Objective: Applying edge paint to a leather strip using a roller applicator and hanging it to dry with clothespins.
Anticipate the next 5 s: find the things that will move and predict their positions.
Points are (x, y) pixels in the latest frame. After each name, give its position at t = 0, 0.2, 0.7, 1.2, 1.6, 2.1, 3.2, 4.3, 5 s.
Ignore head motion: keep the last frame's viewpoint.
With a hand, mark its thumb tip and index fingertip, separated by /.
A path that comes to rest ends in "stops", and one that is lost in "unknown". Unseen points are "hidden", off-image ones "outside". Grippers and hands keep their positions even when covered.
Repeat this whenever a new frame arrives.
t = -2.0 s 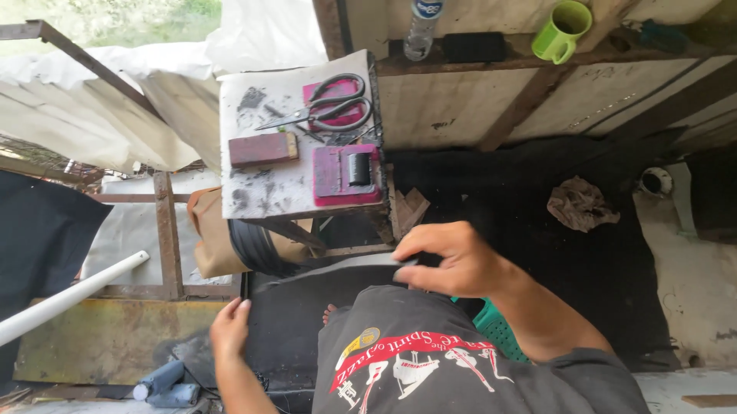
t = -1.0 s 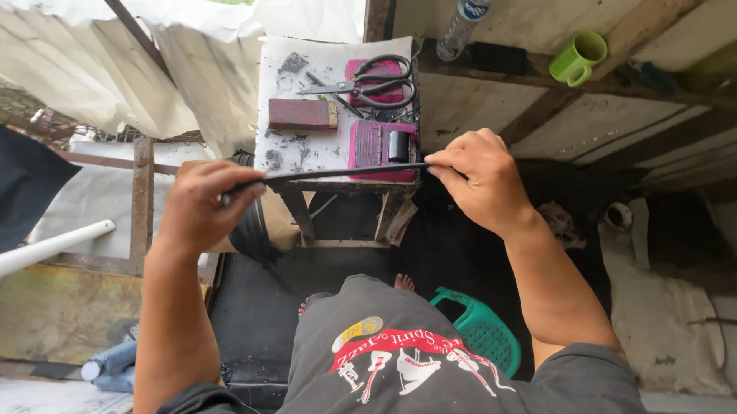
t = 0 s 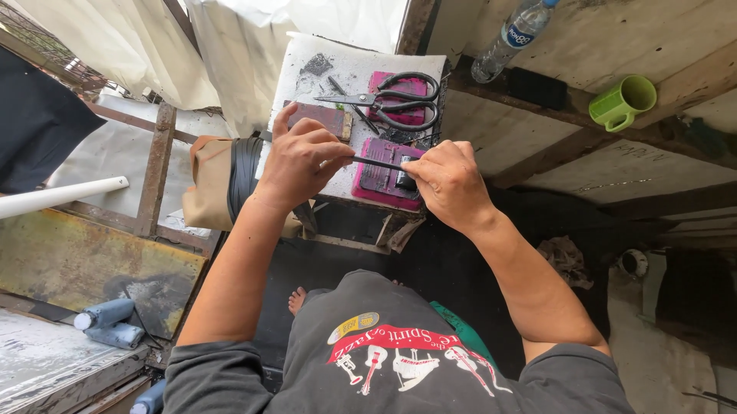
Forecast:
black leather strip: (375, 163) (373, 163) (391, 168) (426, 175) (413, 169) (380, 165) (426, 172) stops
left hand: (350, 155)/(351, 154) (347, 155)/(348, 156) (366, 160)/(368, 161) (403, 168)/(405, 168) (404, 168)/(405, 169) (355, 161)/(357, 157) (410, 168)/(411, 169) (389, 168)/(393, 166) (409, 170)/(411, 169)
right hand: (411, 169)/(407, 173) (408, 170)/(404, 173) (429, 173)/(424, 177) (466, 184)/(462, 185) (434, 174)/(425, 175) (426, 173)/(414, 174) (451, 177)/(443, 175) (476, 181)/(461, 184) (446, 173)/(437, 176)

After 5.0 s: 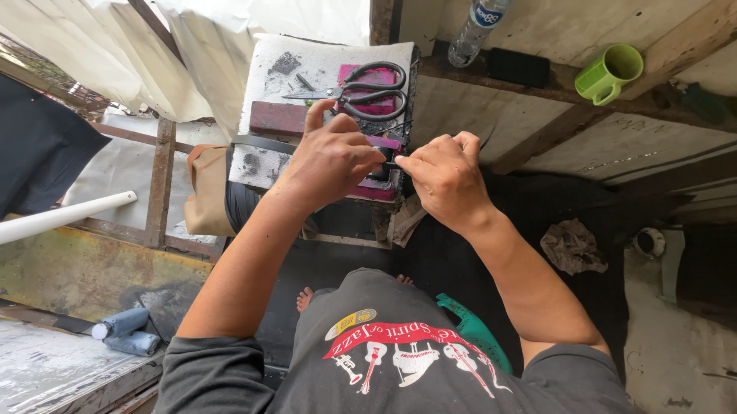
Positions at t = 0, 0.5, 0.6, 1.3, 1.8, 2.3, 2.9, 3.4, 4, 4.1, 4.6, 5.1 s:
black leather strip: (389, 163) (339, 160) (345, 161) (413, 172) (394, 164) (342, 159) (407, 168) (414, 174) (342, 161) (338, 160) (380, 167) (419, 177)
left hand: (378, 163)/(378, 162) (304, 152)/(305, 151) (310, 154)/(310, 153) (375, 165)/(377, 164) (375, 161)/(376, 159) (306, 151)/(308, 150) (365, 161)/(367, 161) (381, 163)/(384, 161) (303, 152)/(305, 150) (299, 151)/(302, 149) (341, 158)/(341, 158) (376, 164)/(377, 162)
right hand: (412, 163)/(403, 166) (393, 163)/(382, 168) (399, 163)/(387, 168) (462, 178)/(455, 179) (421, 164)/(416, 167) (397, 163)/(387, 166) (461, 174)/(450, 177) (448, 174)/(442, 173) (399, 164)/(390, 169) (396, 163)/(384, 167) (439, 170)/(426, 174) (466, 176)/(461, 178)

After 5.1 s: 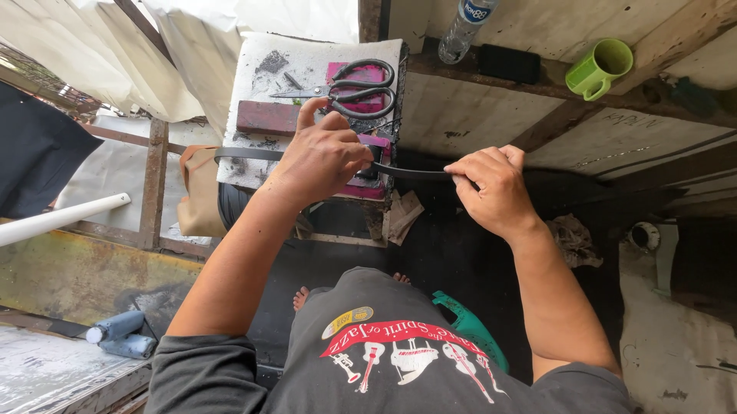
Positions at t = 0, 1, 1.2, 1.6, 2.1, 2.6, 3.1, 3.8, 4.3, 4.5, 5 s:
black leather strip: (409, 174) (335, 157) (327, 158) (347, 161) (396, 165) (421, 173) (410, 168) (326, 156) (354, 161) (378, 163) (416, 167)
left hand: (366, 162)/(367, 160) (297, 154)/(296, 149) (285, 151)/(288, 150) (309, 156)/(309, 155) (351, 160)/(352, 160) (376, 162)/(378, 160) (393, 161)/(392, 158) (280, 150)/(281, 149) (312, 155)/(311, 154) (330, 157)/(331, 155) (363, 159)/(367, 158)
right hand: (457, 173)/(451, 174) (390, 163)/(381, 165) (381, 161)/(374, 165) (403, 161)/(395, 166) (450, 168)/(445, 172) (467, 176)/(459, 174) (425, 173)/(415, 164) (385, 159)/(376, 161) (415, 163)/(404, 166) (436, 166)/(427, 170) (470, 175)/(464, 172)

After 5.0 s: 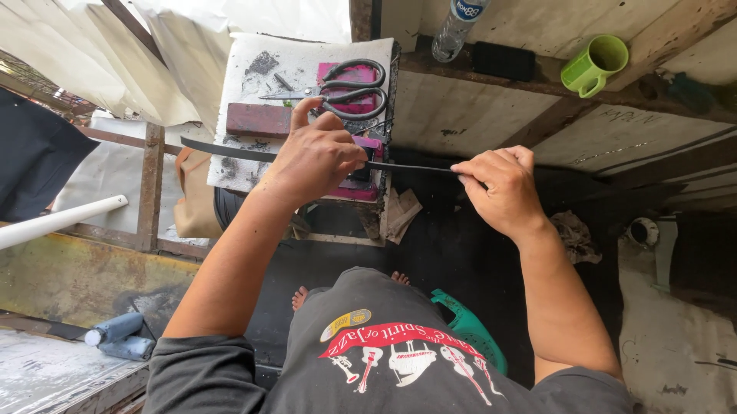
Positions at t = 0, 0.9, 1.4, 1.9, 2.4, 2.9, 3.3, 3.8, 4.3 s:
black leather strip: (409, 168) (352, 161) (322, 160) (372, 165) (411, 168) (412, 169) (374, 163) (321, 158) (340, 162)
left hand: (356, 161)/(359, 160) (312, 158)/(314, 152) (272, 155)/(274, 153) (319, 160)/(319, 158) (356, 161)/(358, 161) (372, 159)/(372, 157) (340, 157)/(340, 150) (270, 152)/(269, 150) (288, 158)/(288, 159)
right hand: (463, 175)/(458, 173) (406, 166)/(394, 165) (389, 161)/(375, 163) (437, 166)/(425, 170) (470, 177)/(462, 176) (447, 167)/(433, 164) (412, 166)/(403, 166) (387, 163)/(376, 162) (411, 163)/(393, 167)

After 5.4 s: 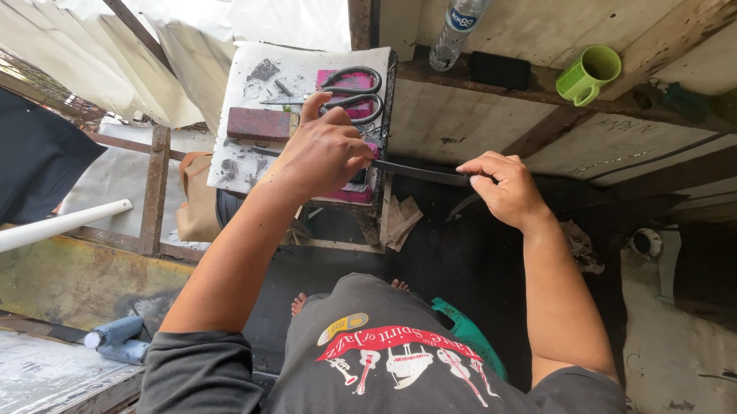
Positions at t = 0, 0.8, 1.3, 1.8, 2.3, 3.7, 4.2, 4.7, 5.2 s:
black leather strip: (420, 174) (353, 159) (324, 162) (367, 167) (413, 173) (351, 165) (393, 170) (435, 185) (466, 204)
left hand: (365, 160)/(366, 160) (307, 154)/(306, 149) (272, 154)/(275, 153) (317, 160)/(317, 161) (360, 165)/(362, 164) (307, 159)/(308, 160) (348, 164)/(351, 165) (390, 178)/(388, 175) (418, 209)/(420, 210)
right hand: (471, 176)/(460, 171) (413, 166)/(399, 165) (387, 165)/(377, 166) (431, 170)/(419, 173) (473, 179)/(464, 179) (404, 168)/(396, 168) (447, 172)/(438, 175) (489, 188)/(480, 184) (520, 203)/(510, 198)

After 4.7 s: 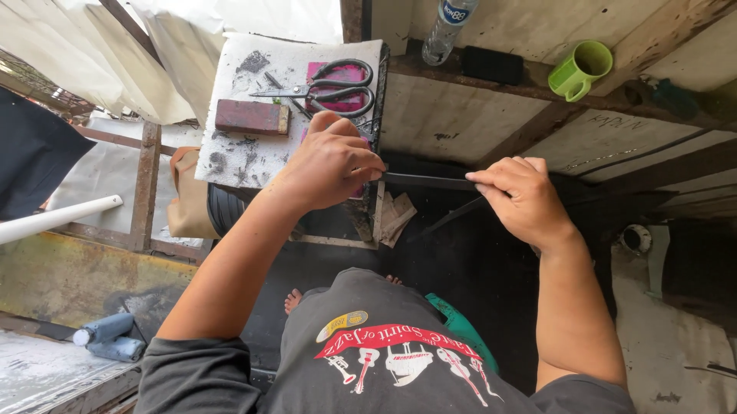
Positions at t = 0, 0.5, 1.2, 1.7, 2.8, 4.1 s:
black leather strip: (426, 181) (456, 199) (441, 226) (369, 284) (28, 391) outside
left hand: (381, 173)/(378, 170) (408, 204)/(410, 205) (398, 256)/(403, 256) (324, 296)/(325, 281) outside unknown
right hand: (480, 184)/(470, 180) (510, 199)/(501, 193) (482, 226)/(473, 221) (423, 280)/(409, 276) (51, 373)/(24, 383) outside

